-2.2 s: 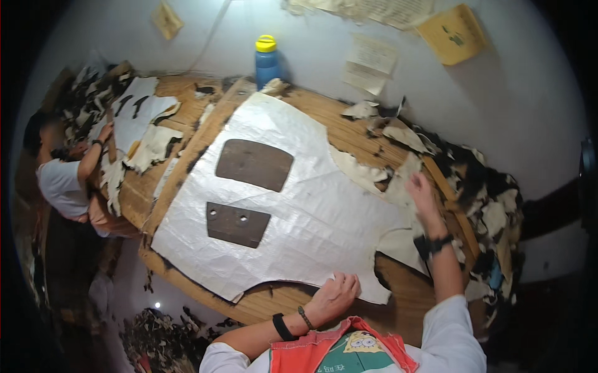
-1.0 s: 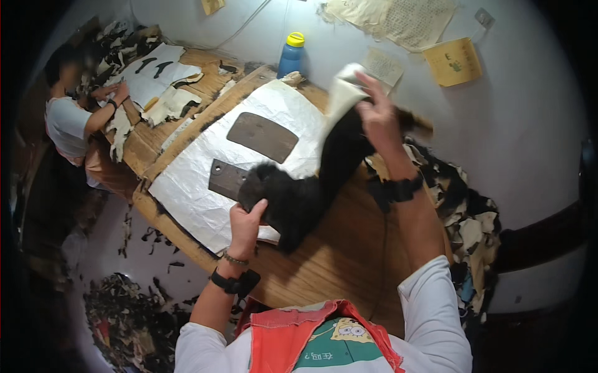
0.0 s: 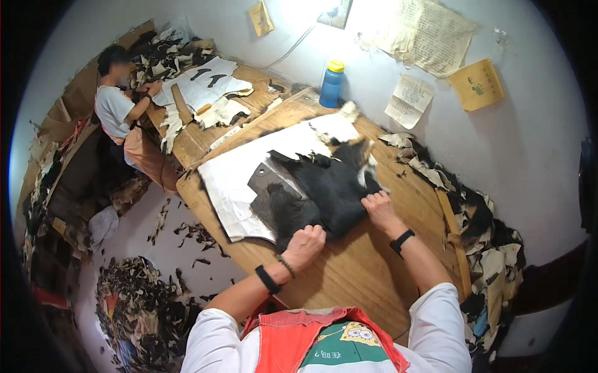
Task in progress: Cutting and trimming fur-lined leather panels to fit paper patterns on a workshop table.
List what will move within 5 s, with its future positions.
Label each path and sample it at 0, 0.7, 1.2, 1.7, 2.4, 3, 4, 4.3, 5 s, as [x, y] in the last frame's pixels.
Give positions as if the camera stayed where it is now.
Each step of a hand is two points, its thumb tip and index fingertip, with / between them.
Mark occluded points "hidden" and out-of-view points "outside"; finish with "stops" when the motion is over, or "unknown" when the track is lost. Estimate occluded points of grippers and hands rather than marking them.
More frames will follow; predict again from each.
white and orange vest pattern sheet: [248, 177] [300, 178] [354, 197] [428, 234] [432, 231] [432, 231] [432, 231] [432, 231] [366, 234]
large brown metal weight plate: [303, 150] [303, 150] [303, 150] [303, 150] [303, 150] [303, 150] [303, 150] [303, 150] [399, 259]
small metal weight plate with two holes: [268, 181] [285, 197] [316, 204] [420, 223] stops
black fur hide with cream leather backing: [322, 191] [302, 261] [291, 261] [366, 249] [363, 248] [367, 257] [282, 187] [281, 193] [278, 202]
left hand: [315, 241]/[316, 238] [248, 269]/[225, 255] [234, 231]/[228, 211] [351, 198]/[358, 180] [385, 193]/[392, 184] [393, 202]/[396, 191] [275, 146]/[283, 131] [279, 183]/[279, 166] [334, 149]/[327, 143]
right hand: [369, 206]/[366, 202] [361, 193]/[373, 183] [373, 248]/[372, 246] [421, 289]/[425, 288] [379, 294]/[390, 304] [391, 288]/[386, 296] [368, 214]/[386, 204] [333, 181]/[355, 169] [390, 272]/[411, 250]

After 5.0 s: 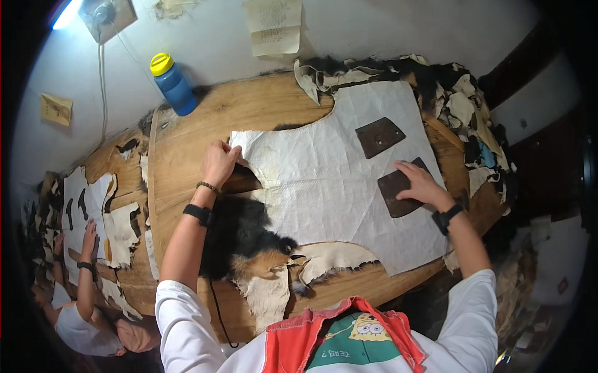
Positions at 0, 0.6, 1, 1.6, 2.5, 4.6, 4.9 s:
white and orange vest pattern sheet: [346, 186] [335, 185] [341, 196] [351, 184] [376, 189] [358, 128] [358, 128]
large brown metal weight plate: [406, 189] [408, 194] [320, 151] [292, 156] [292, 156] hidden hidden
black fur hide with cream leather backing: [262, 252] [262, 252] [262, 252] [262, 264] [279, 254] [351, 214] [359, 210]
curved-blade metal cutting knife: [461, 199] [461, 199] [461, 199] [461, 199] [461, 199] [440, 199] [439, 204]
left hand: [239, 148]/[226, 149] [235, 151]/[228, 157] [239, 151]/[230, 157] [231, 250]/[219, 251] [230, 241]/[216, 231] [438, 234]/[435, 223] [439, 230]/[437, 226]
right hand: [400, 198]/[397, 163] [398, 181]/[408, 172] [308, 129]/[319, 132] [344, 241]/[343, 209] [439, 224]/[451, 212] [432, 202]/[425, 206] [433, 213]/[425, 210]

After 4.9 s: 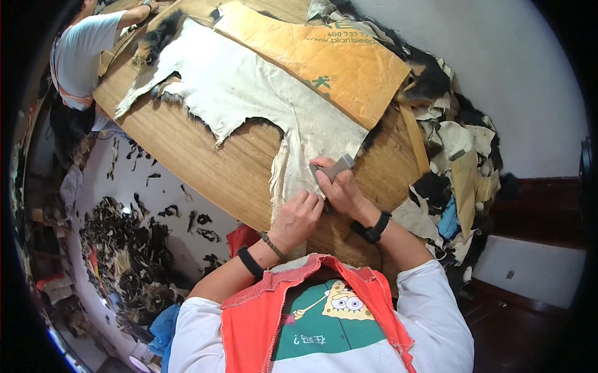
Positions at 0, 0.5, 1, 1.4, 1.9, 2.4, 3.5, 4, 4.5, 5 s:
black fur hide with cream leather backing: [257, 98] [265, 101] [264, 101] [262, 101] [246, 92] [204, 73] [201, 72] [199, 68] [212, 88] [212, 88]
curved-blade metal cutting knife: [334, 170] [335, 176] [317, 154] [312, 142] [292, 107] [251, 54] [215, 21] [208, 15] [327, 46] [351, 90]
left hand: [315, 210]/[316, 203] [310, 200]/[313, 195] [304, 204]/[311, 197] [309, 209]/[315, 203] [288, 204]/[294, 200] [242, 199]/[249, 203] [202, 75]/[206, 66] [194, 73]/[198, 63] [173, 96]/[175, 81] [214, 51]/[205, 42]
right hand: [320, 174]/[314, 163] [317, 178]/[314, 168] [303, 156]/[300, 149] [298, 144]/[295, 138] [280, 117]/[278, 111] [248, 69]/[247, 65] [214, 37]/[215, 33] [210, 28]/[208, 27] [321, 66]/[326, 60] [357, 121]/[375, 106]

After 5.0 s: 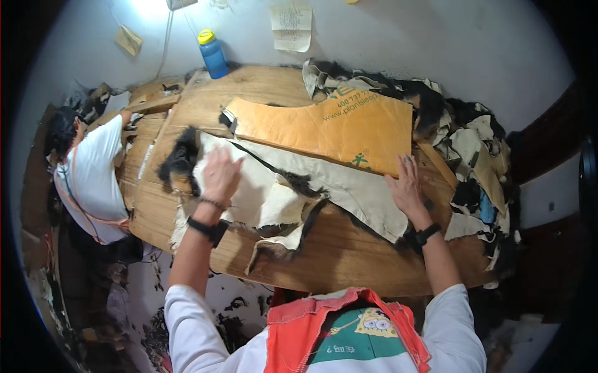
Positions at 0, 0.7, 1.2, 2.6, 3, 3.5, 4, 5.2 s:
black fur hide with cream leather backing: [257, 191] [257, 191] [235, 187] [296, 216] [310, 223] [306, 221] [313, 229] [264, 237]
curved-blade metal cutting knife: [377, 156] [420, 195] stops
left hand: [245, 163]/[230, 155] [275, 150]/[260, 129] [181, 149]/[175, 126] [240, 152]/[236, 135] [255, 189]/[254, 157] [266, 185]/[268, 165] [310, 250]/[323, 208] [272, 187]/[255, 161]
right hand: [392, 176]/[400, 157] [356, 172]/[361, 152] [324, 216]/[326, 214] [393, 249]/[400, 251] [414, 259]/[413, 264] [422, 243]/[428, 242] [392, 244]/[399, 248] [398, 118]/[403, 114]

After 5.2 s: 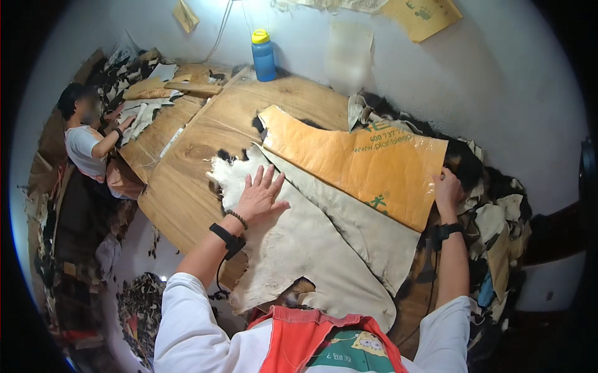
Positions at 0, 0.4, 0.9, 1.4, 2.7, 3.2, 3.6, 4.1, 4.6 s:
white and orange vest pattern sheet: [364, 168] [348, 160] [349, 207] [344, 209] [344, 224] [341, 205] [368, 162] stops
black fur hide with cream leather backing: [299, 252] [299, 252] [299, 252] [299, 252] [299, 252] [299, 252] [299, 252] [326, 266] [349, 285]
left hand: [288, 206]/[281, 174] [267, 178]/[257, 156] [233, 133]/[233, 134] [256, 149]/[255, 149] [285, 193]/[292, 168] [280, 170]/[283, 147] [317, 247]/[337, 221] [321, 258]/[339, 230] [321, 256]/[340, 230]
right hand: [435, 175]/[441, 172] [415, 218]/[413, 220] [400, 298]/[393, 288] [402, 305]/[402, 305] [388, 307]/[394, 308] [406, 270]/[406, 268] [412, 254]/[420, 253] [378, 352]/[379, 353] [447, 315]/[451, 314]

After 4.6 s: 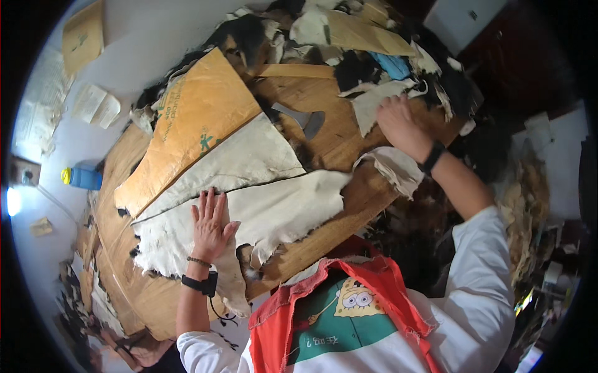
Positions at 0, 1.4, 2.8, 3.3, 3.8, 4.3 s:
black fur hide with cream leather backing: [248, 219] [248, 219] [218, 228] [213, 225] [209, 229] [209, 240]
left hand: [236, 223]/[221, 194] [355, 275]/[358, 262] [147, 225]/[147, 219] [153, 217]/[150, 216] [149, 219]/[148, 217] [157, 222]/[154, 215]
right hand: [376, 121]/[379, 115] [405, 85]/[406, 88] [136, 179]/[139, 175] [152, 208]/[152, 207] [197, 188]/[197, 187] [163, 223]/[158, 211]

